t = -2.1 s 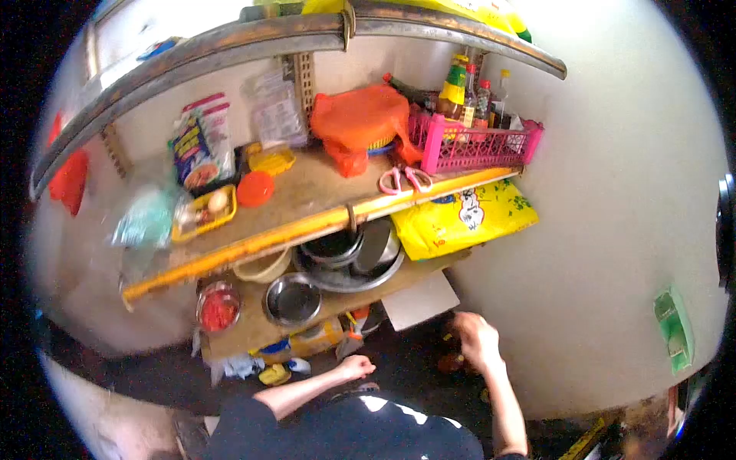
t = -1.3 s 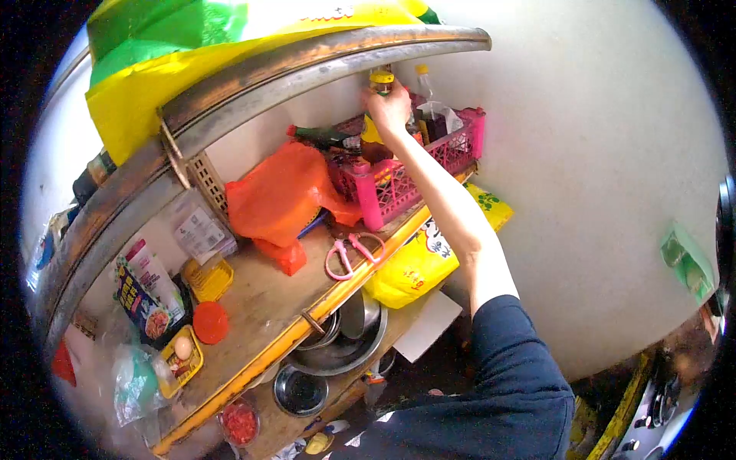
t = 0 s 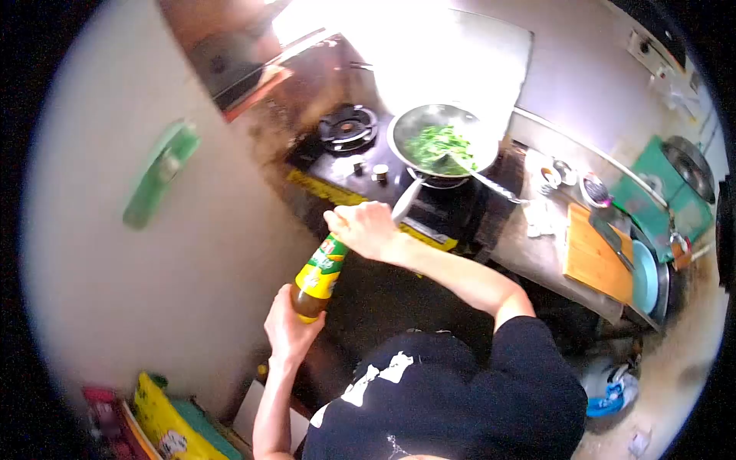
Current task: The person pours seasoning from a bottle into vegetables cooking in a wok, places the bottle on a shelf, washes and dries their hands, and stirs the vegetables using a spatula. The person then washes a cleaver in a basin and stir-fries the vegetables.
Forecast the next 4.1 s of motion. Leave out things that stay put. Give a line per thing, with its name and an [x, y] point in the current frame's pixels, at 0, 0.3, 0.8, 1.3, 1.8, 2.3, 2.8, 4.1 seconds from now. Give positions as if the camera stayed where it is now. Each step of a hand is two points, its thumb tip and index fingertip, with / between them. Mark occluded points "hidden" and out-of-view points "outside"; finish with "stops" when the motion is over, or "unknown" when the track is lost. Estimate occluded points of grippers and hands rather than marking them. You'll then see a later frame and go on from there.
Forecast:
sauce bottle with green and yellow label: [319, 274] [359, 251] [362, 163] [394, 121] [404, 109] [403, 106] [403, 109] [418, 117]
yellow bottle cap: [253, 258] [349, 163] [468, 72] [537, 145] [555, 167] stops
left hand: [322, 316]/[294, 290] [360, 287]/[359, 258] [332, 162]/[362, 180] [382, 113]/[387, 123] [405, 100]/[404, 110] [403, 99]/[405, 106] [401, 102]/[403, 111] [420, 110]/[419, 119]
right hand: [327, 229]/[342, 226] [382, 180]/[390, 187] [478, 69]/[459, 84] [552, 146]/[535, 152] [566, 168]/[552, 170] [568, 169]/[553, 171] stops

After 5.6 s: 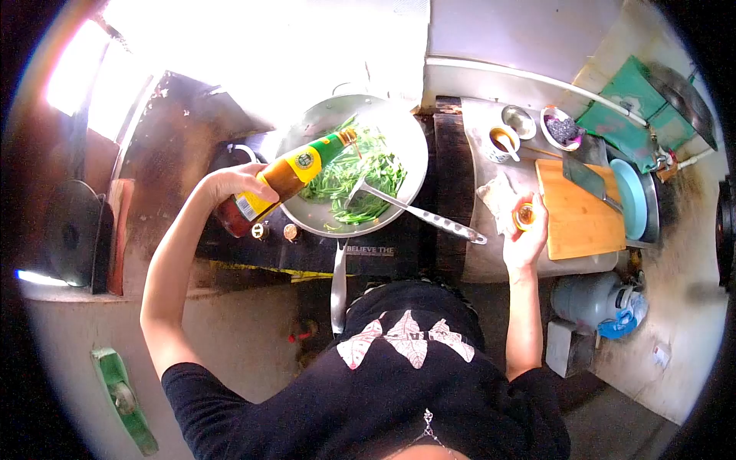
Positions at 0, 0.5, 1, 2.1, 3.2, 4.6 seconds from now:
sauce bottle with green and yellow label: [283, 181] [274, 160] [273, 175] [260, 183] [286, 198] [268, 190]
yellow bottle cap: [526, 215] [534, 220] [521, 205] [515, 195] [499, 194] [352, 151]
left hand: [274, 199]/[286, 184] [273, 174]/[276, 167] [266, 194]/[275, 182] [255, 204]/[263, 191] [261, 196]/[307, 193] [242, 228]/[227, 184]
right hand: [541, 194]/[519, 207] [551, 201]/[528, 213] [536, 185]/[514, 197] [529, 175]/[508, 189] [514, 171]/[492, 188] [356, 125]/[342, 155]

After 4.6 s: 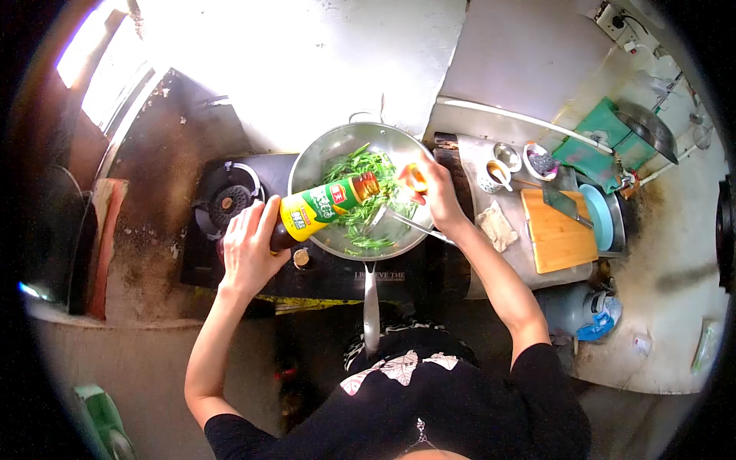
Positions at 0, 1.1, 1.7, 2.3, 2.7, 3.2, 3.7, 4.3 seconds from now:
sauce bottle with green and yellow label: [319, 208] outside outside hidden hidden hidden hidden hidden
left hand: [279, 249]/[276, 197] outside outside unknown
right hand: [424, 154]/[402, 180] outside unknown

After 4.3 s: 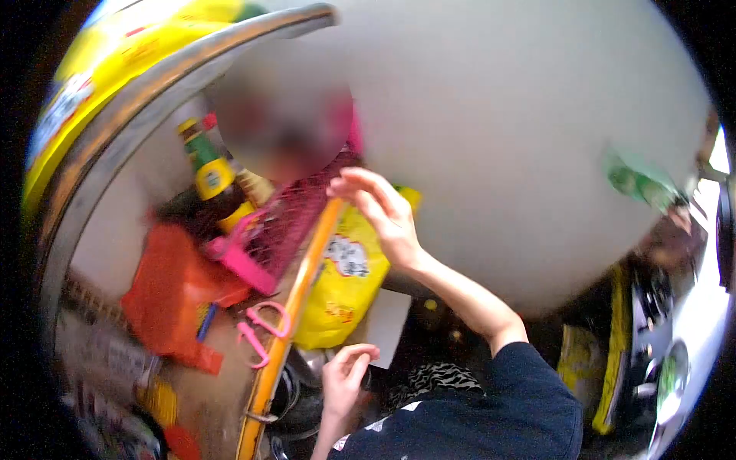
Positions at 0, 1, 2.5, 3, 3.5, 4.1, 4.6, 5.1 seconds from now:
left hand: [365, 357]/[370, 350] outside unknown
right hand: [366, 192]/[344, 170] outside unknown

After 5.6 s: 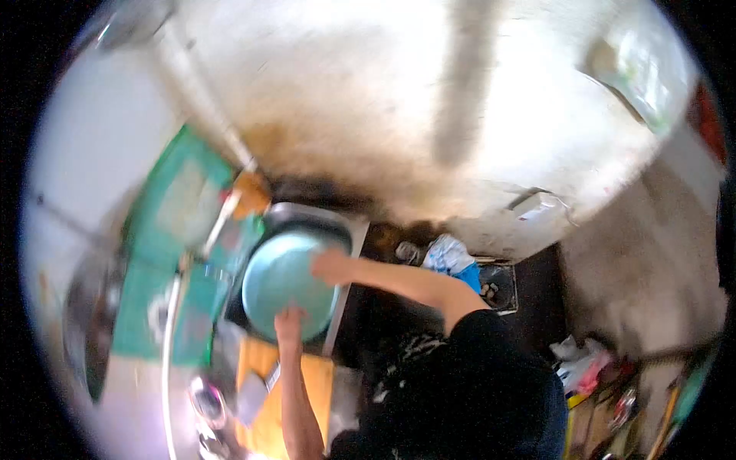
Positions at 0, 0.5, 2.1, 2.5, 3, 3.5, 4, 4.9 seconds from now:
orange cloth: [250, 193] [237, 178] [312, 243] [303, 211] [297, 221] [291, 201] [225, 159] [251, 183]
left hand: [293, 293]/[298, 298] [301, 331]/[305, 334] [291, 224]/[284, 222] [301, 209]/[282, 192] [318, 212]/[279, 199] [309, 193]/[282, 177] [322, 322]/[303, 313] outside
right hand: [315, 275]/[310, 264] [242, 185]/[249, 170] [258, 220]/[258, 215] [297, 203]/[270, 205] [279, 201]/[271, 199] [301, 206]/[289, 197] [222, 170]/[226, 163] outside

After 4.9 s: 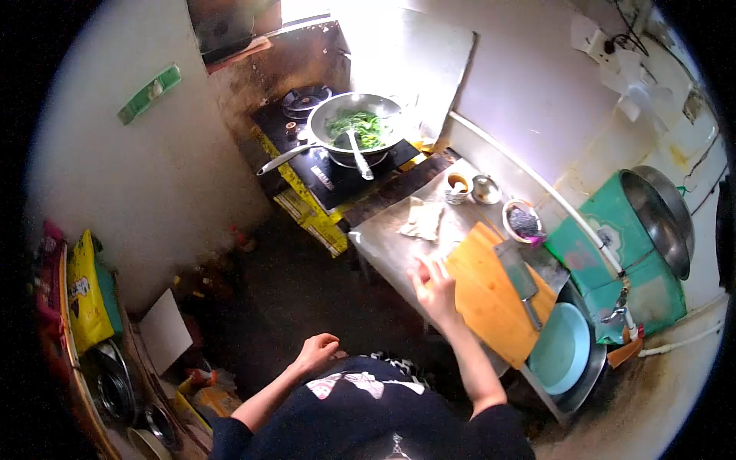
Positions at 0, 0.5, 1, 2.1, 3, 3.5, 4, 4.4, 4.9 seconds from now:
metal spatula: [358, 155] [331, 135] [326, 76] [293, 77] [320, 70] [311, 77] [343, 69] [313, 71] [330, 81]
green vegetables: [358, 129] [358, 129] [348, 136] [348, 121] [348, 130] [347, 128] [355, 133] [343, 135] [349, 143]
left hand: [337, 346]/[337, 342] [260, 297]/[262, 296] [263, 167]/[272, 177] [280, 149]/[271, 156] stops
right hand: [414, 273]/[419, 256] [352, 170]/[349, 152] [336, 104]/[339, 108] [307, 117]/[309, 120] [344, 93]/[343, 95] [321, 111]/[324, 112] [361, 83]/[363, 88] [335, 100]/[333, 100] [360, 105]/[353, 107]

